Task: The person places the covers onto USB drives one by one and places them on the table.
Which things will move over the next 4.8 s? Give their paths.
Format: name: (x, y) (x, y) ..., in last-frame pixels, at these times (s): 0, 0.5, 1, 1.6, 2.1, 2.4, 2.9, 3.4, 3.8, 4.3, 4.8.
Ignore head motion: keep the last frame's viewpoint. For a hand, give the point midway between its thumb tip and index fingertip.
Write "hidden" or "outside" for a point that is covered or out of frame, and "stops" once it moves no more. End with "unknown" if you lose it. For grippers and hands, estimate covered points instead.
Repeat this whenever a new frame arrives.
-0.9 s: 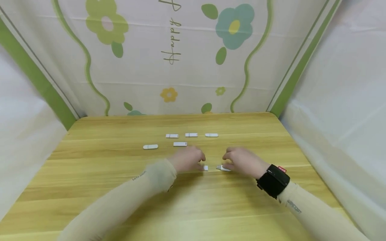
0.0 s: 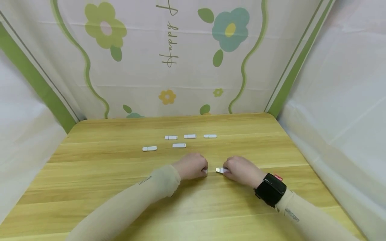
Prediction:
small white USB cap: (206, 171) (199, 174) (191, 186) (190, 190) (191, 189) (192, 189) (193, 187) (199, 172) (206, 153) (212, 147) (214, 145)
white USB drive: (223, 171) (216, 176) (204, 186) (201, 189) (199, 189) (199, 189) (199, 187) (204, 172) (212, 153) (216, 147) (217, 145)
left hand: (205, 175) (200, 178) (192, 188) (191, 192) (192, 192) (193, 192) (189, 191) (196, 176) (208, 156) (213, 150) (214, 148)
right hand: (225, 175) (217, 180) (206, 190) (201, 193) (197, 193) (198, 192) (200, 190) (206, 176) (212, 157) (218, 149) (219, 148)

